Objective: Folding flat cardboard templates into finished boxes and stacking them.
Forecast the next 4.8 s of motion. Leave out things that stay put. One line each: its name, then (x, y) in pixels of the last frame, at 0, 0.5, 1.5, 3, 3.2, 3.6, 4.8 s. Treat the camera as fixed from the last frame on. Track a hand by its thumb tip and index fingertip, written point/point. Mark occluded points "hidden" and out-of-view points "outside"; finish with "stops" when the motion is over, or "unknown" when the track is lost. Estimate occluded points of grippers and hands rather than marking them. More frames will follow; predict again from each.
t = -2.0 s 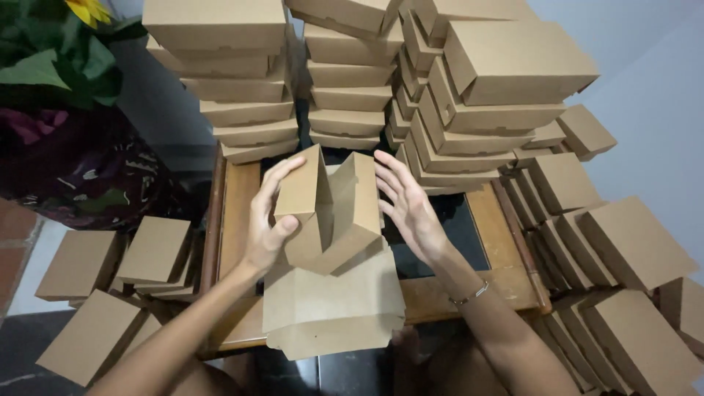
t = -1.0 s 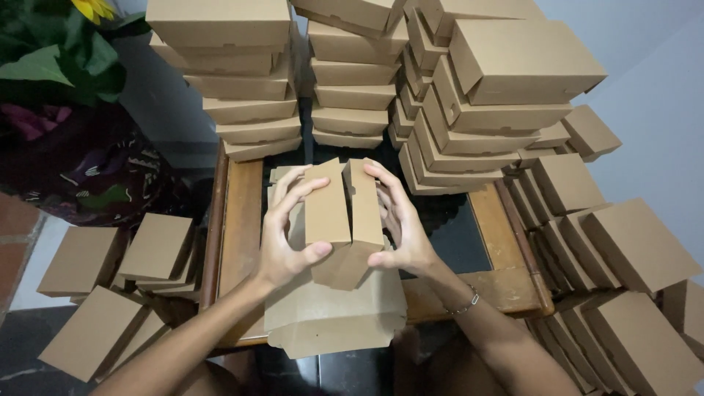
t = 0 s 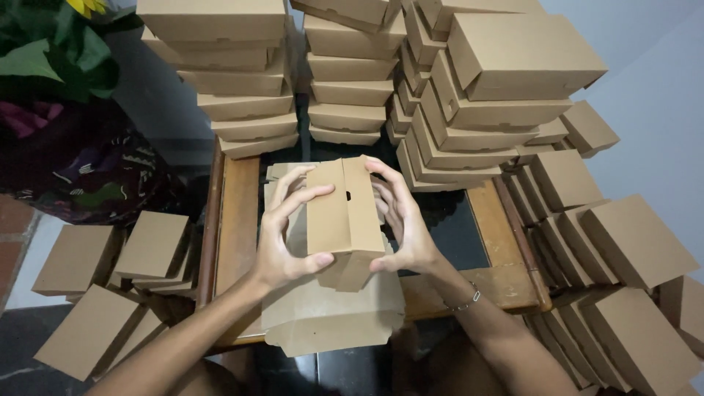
folded brown cardboard box: (344, 222) (347, 222) (349, 229) (329, 206) (328, 206) (328, 198) (344, 198)
left hand: (338, 265)/(334, 186) (341, 265)/(334, 186) (346, 285)/(338, 199) (309, 201)/(284, 160) (306, 210)/(281, 169) (310, 208)/(284, 165) (339, 233)/(339, 183)
right hand: (368, 281)/(366, 167) (376, 289)/(370, 165) (378, 300)/(360, 176) (363, 205)/(373, 169) (358, 209)/(375, 168) (343, 221)/(377, 166) (351, 232)/(347, 189)

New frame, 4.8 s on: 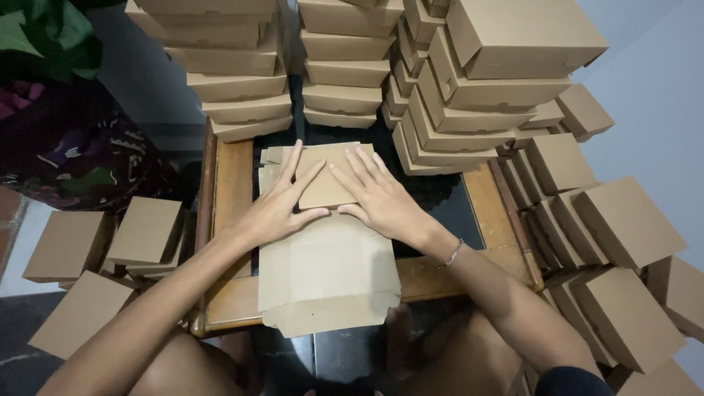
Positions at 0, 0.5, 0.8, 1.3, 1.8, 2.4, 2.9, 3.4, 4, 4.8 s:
folded brown cardboard box: (329, 176) (318, 180) (317, 181) (317, 181) (323, 180) (323, 188) (293, 237) (442, 249) outside (640, 321)
left hand: (325, 211)/(324, 162) (304, 219)/(306, 160) (303, 220)/(304, 156) (304, 220)/(303, 155) (312, 220)/(304, 146) (336, 221)/(311, 162) (302, 305)/(312, 276) (442, 382)/(461, 301) outside (701, 330)/outside
right hand: (338, 210)/(331, 167) (336, 214)/(324, 172) (324, 216)/(318, 169) (315, 216)/(307, 168) (336, 219)/(336, 163) (340, 217)/(333, 170) (377, 302)/(365, 210) (596, 380)/(604, 281) (703, 389)/outside (670, 353)/outside

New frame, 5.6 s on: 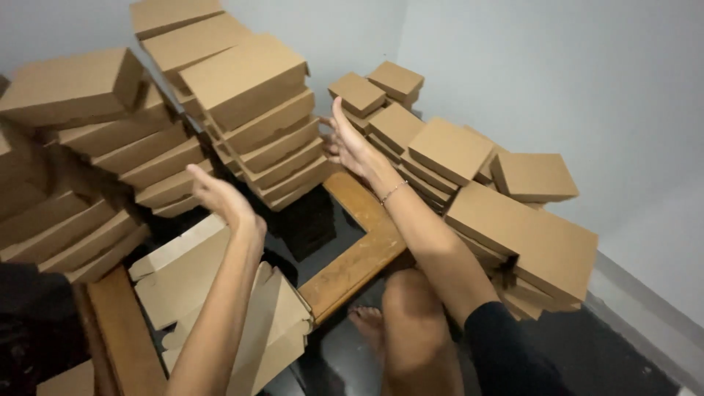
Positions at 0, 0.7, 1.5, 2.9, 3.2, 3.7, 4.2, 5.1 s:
stack of brown cardboard boxes: (262, 121) (282, 136) (624, 327) (570, 326) (543, 326) (541, 327) (565, 346) (565, 346)
left hand: (190, 156)/(198, 173) (232, 147)/(253, 166) (529, 294)/(518, 273) (523, 301)/(509, 312) (496, 297)/(485, 305) (482, 319)/(478, 321) (482, 342)/(478, 346) (401, 242)/(392, 241)
right hand: (339, 93)/(321, 116) (334, 136)/(334, 155) outside/(615, 369) (566, 347)/(554, 339) (539, 358)/(524, 352) (544, 353)/(533, 350) (581, 366)/(549, 355) (453, 281)/(459, 296)

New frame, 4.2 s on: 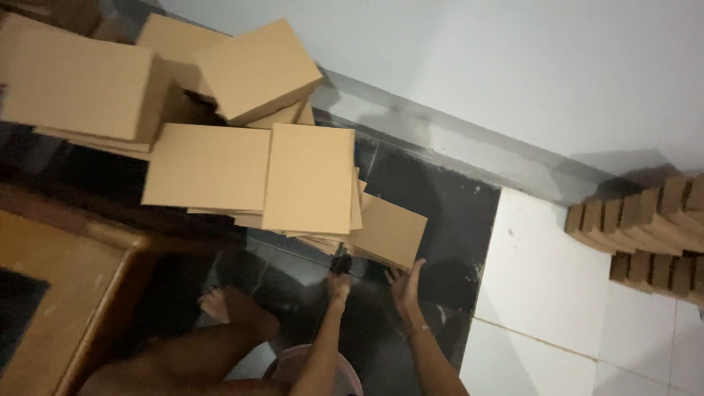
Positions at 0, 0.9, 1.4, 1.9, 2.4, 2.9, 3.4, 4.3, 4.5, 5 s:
left hand: (345, 265)/(345, 268) outside outside outside outside outside outside outside outside outside
right hand: (425, 255)/(404, 250) (144, 323)/(174, 334) outside outside outside outside outside outside outside outside

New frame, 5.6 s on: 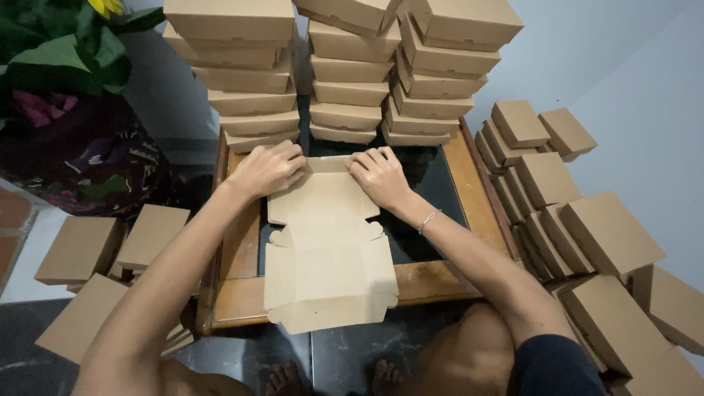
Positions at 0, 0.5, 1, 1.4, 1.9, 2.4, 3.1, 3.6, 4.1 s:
left hand: (299, 173)/(295, 167) (290, 175)/(289, 171) (283, 176)/(281, 177) (282, 172)/(284, 174) (347, 212)/(333, 179) (347, 207)/(342, 173) (356, 216)/(349, 187) (355, 216)/(347, 189) (356, 217)/(337, 187)
right hand: (345, 166)/(352, 165) (348, 168)/(346, 159) (349, 168)/(348, 164) (351, 172)/(354, 176) (351, 179)/(362, 184) (351, 170)/(354, 172) (341, 176)/(335, 165) (339, 183)/(340, 181) (344, 172)/(345, 173)

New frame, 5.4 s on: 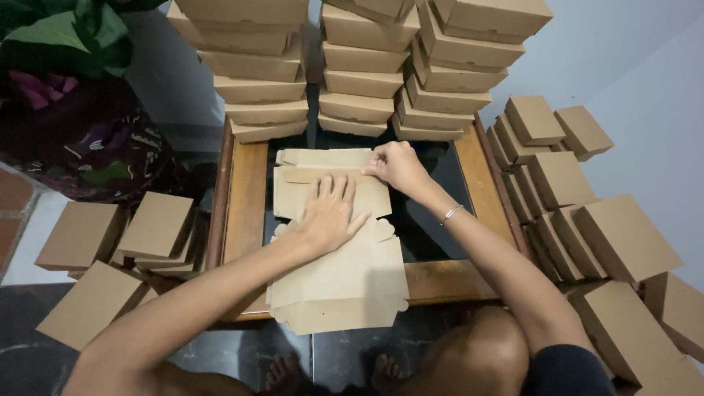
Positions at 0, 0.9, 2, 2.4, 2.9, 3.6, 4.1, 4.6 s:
flat cardboard box template: (337, 245) (330, 245) (331, 246) (327, 245) (334, 243) (339, 237) (331, 229) (326, 215)
left hand: (368, 216)/(351, 180) (362, 222)/(351, 188) (355, 211)/(342, 190) (323, 190)/(318, 186) (313, 170)/(315, 169) (315, 152)/(313, 155) (325, 141)/(315, 147) (313, 114)/(313, 114)
right hand: (364, 175)/(375, 171) (313, 174)/(335, 164) (344, 175)/(366, 167) (368, 172)/(392, 169) (398, 165)/(412, 172) (336, 228)/(341, 212) (330, 221)/(334, 212) (334, 211)/(335, 207)

